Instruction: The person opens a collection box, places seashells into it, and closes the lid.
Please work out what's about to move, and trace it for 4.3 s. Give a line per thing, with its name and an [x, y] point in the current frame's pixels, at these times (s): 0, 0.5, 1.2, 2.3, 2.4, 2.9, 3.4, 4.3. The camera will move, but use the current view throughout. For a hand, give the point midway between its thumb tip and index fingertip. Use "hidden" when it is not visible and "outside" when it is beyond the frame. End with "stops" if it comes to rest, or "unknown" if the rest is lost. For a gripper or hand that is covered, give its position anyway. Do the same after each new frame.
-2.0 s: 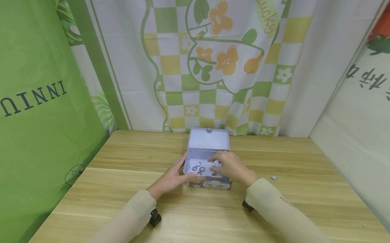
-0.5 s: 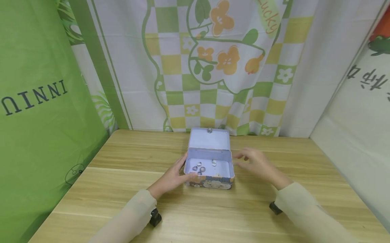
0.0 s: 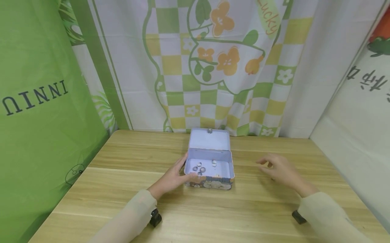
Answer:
small white seashell: hidden hidden [274, 178] [269, 169] [268, 167] [256, 165] [239, 160] [219, 163]
right hand: [260, 165] [271, 173] [272, 177] [269, 167] [267, 166] [256, 163] [239, 160] [220, 163]

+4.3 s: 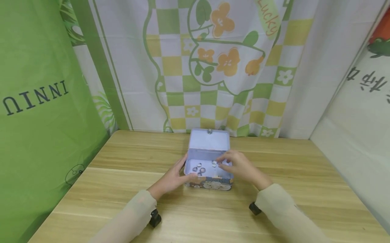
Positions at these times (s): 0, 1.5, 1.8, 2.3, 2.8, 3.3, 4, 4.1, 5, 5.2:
right hand: [220, 163] [227, 156] [230, 153] [234, 149] [233, 148] stops

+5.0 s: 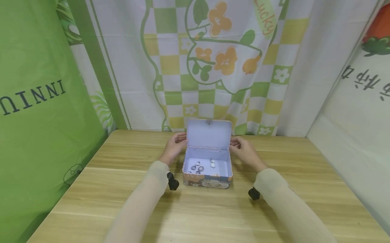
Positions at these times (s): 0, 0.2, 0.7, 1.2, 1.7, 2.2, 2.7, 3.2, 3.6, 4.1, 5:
cartoon tin box with hinged lid: [208, 157] [208, 157] [208, 158] [208, 159] [208, 160] [208, 163] [208, 165] stops
left hand: [190, 137] [190, 136] [190, 132] [190, 134] [189, 137] [189, 141] [189, 145] [189, 150] [189, 155] [190, 158] [191, 163]
right hand: [232, 144] [232, 144] [232, 145] [233, 150] [225, 151] [215, 151] [210, 159] [209, 165] [209, 172] [209, 180] [208, 187]

